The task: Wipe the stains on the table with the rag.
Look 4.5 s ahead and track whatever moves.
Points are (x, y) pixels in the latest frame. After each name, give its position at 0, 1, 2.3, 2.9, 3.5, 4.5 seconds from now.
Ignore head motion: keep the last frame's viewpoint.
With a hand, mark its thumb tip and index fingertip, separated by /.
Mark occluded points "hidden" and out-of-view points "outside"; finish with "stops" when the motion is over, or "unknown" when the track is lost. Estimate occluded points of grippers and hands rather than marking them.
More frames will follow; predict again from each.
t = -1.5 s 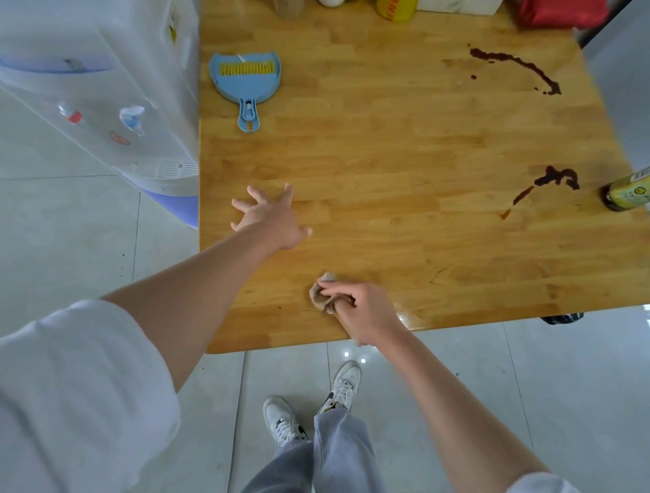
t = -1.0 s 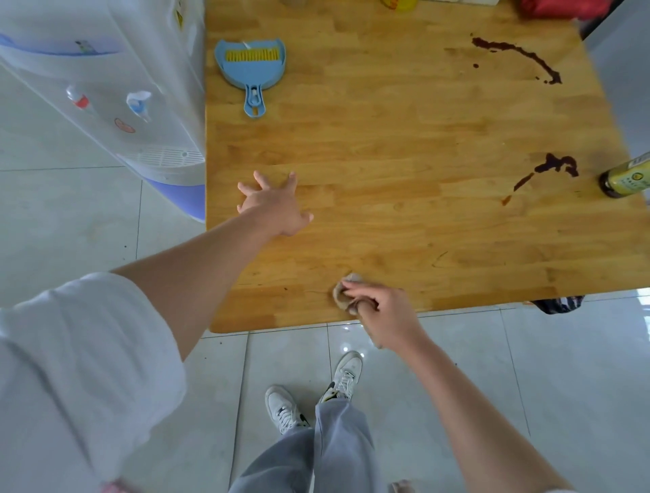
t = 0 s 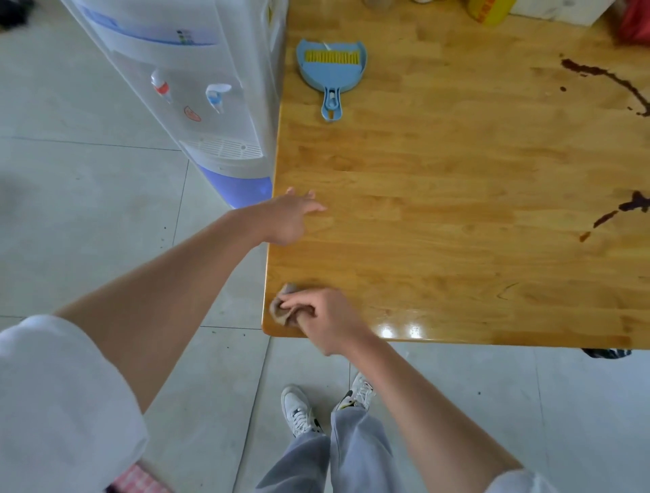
small beige rag: (285, 306) (306, 307) (620, 280) outside outside outside
left hand: (289, 219)/(325, 205) (317, 217)/(324, 202) (538, 255)/(525, 209) (541, 259)/(522, 204) (559, 245)/(555, 192) outside
right hand: (301, 309)/(282, 306) (318, 312)/(299, 309) (627, 288)/(616, 262) outside/(644, 250) outside outside

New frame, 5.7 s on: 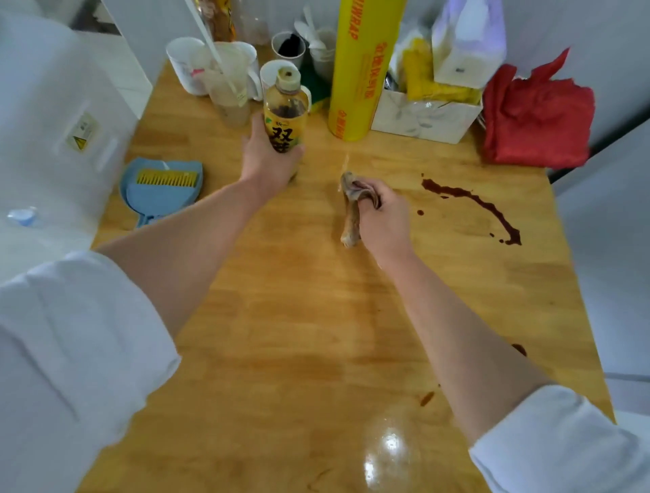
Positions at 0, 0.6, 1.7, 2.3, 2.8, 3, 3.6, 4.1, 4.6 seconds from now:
small beige rag: (353, 201) (366, 181) (564, 421) (523, 426) outside (607, 487) outside (515, 473) (453, 450)
left hand: (304, 147)/(272, 114) (324, 182)/(313, 152) (416, 361)/(408, 306) (412, 362)/(405, 308) (412, 362)/(407, 306) (412, 363)/(407, 306) (413, 363)/(408, 307) (413, 362)/(409, 306) (417, 357)/(408, 306)
right hand: (365, 198)/(350, 180) (377, 174)/(374, 155) (576, 433)/(567, 428) (523, 433)/(518, 413) outside/(562, 485) outside/(611, 469) outside/(566, 487) (518, 478)/(505, 469) (462, 456)/(439, 441)

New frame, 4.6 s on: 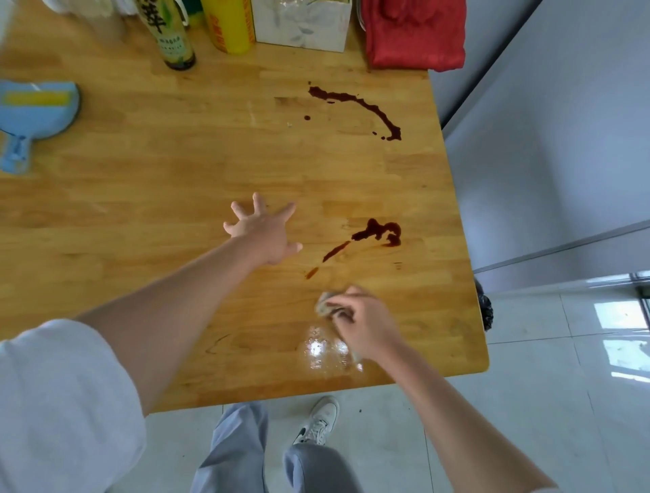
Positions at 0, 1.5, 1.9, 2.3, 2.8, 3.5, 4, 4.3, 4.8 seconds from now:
small beige rag: (330, 307) (275, 294) (279, 318) (304, 269) (376, 238) (412, 229) (386, 241) (260, 286) (233, 249)
left hand: (301, 241)/(294, 200) (224, 226)/(221, 189) (224, 227)/(221, 190) (226, 228)/(224, 190) (269, 202)/(258, 167) (266, 201)/(258, 168) (266, 200)/(257, 166) (265, 202)/(258, 166) (206, 183)/(240, 168)
right hand: (336, 310)/(319, 302) (279, 287)/(267, 299) (286, 317)/(274, 317) (306, 277)/(295, 272) (380, 236)/(374, 226) (414, 219)/(400, 212) (391, 234)/(380, 229) (270, 290)/(254, 283) (241, 251)/(230, 247)

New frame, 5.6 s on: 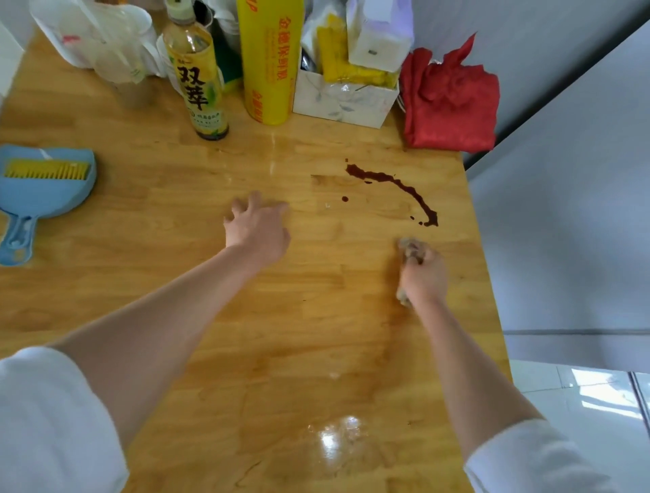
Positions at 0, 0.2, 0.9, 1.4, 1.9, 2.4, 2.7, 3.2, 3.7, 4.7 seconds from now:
small beige rag: (409, 256) (333, 265) (439, 240) (453, 239) (459, 228) (463, 210) (384, 229) (363, 214) (329, 209) (300, 189)
left hand: (284, 228)/(285, 203) (313, 229)/(286, 191) (316, 229)/(282, 179) (316, 228)/(283, 181) (315, 229)/(282, 181) (315, 229)/(284, 185) (315, 229)/(283, 186) (279, 190)/(271, 161) (278, 186)/(272, 153) (224, 176)/(249, 147)
right hand: (416, 255)/(409, 243) (344, 270)/(331, 261) (449, 230)/(437, 224) (463, 228)/(452, 223) (469, 222)/(458, 214) (475, 204)/(461, 199) (389, 217)/(375, 217) (368, 205)/(354, 206) (331, 204)/(316, 207) (303, 185)/(289, 196)

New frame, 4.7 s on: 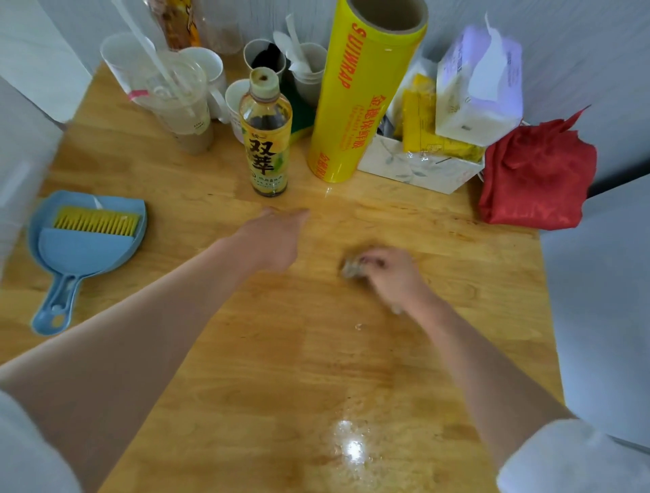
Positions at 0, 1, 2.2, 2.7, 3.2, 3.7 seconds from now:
small beige rag: (357, 268) (345, 304) (430, 312) (438, 322) (456, 312) (502, 275)
left hand: (276, 242)/(305, 208) (263, 239)/(291, 220) (382, 266)/(390, 280) (467, 292)/(442, 290) (485, 297)/(477, 284) (415, 254)/(422, 209)
right hand: (361, 264)/(345, 275) (346, 290)/(328, 290) (493, 305)/(471, 296) (486, 295)/(460, 288) (467, 314)/(472, 322) (496, 286)/(493, 294)

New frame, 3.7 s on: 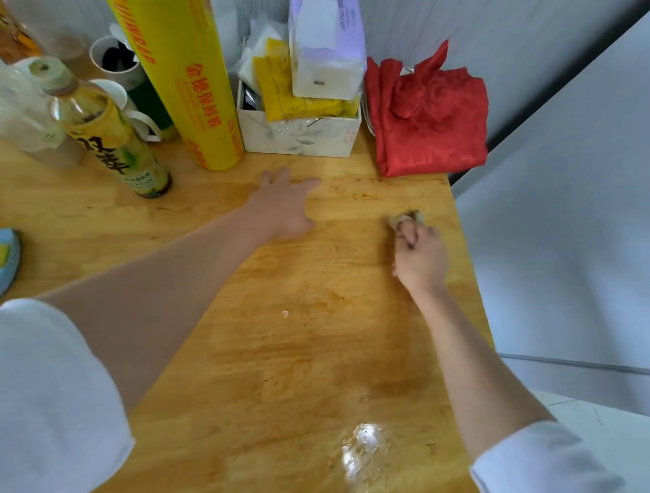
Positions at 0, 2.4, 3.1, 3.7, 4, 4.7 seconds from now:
small beige rag: (405, 226) (412, 164) (357, 190) (307, 196) (243, 189) (267, 225)
folded red cloth bag: (428, 118) (440, 109) (424, 118) stops
left hand: (315, 224)/(315, 177) (404, 121)/(397, 119) (324, 183)/(339, 177) (241, 218)/(247, 185) (216, 211)/(224, 185) (178, 228)/(200, 198)
right hand: (402, 237)/(400, 246) (421, 178)/(403, 173) (347, 208)/(330, 189) (326, 207)/(302, 211) (250, 205)/(228, 209) (276, 219)/(253, 225)

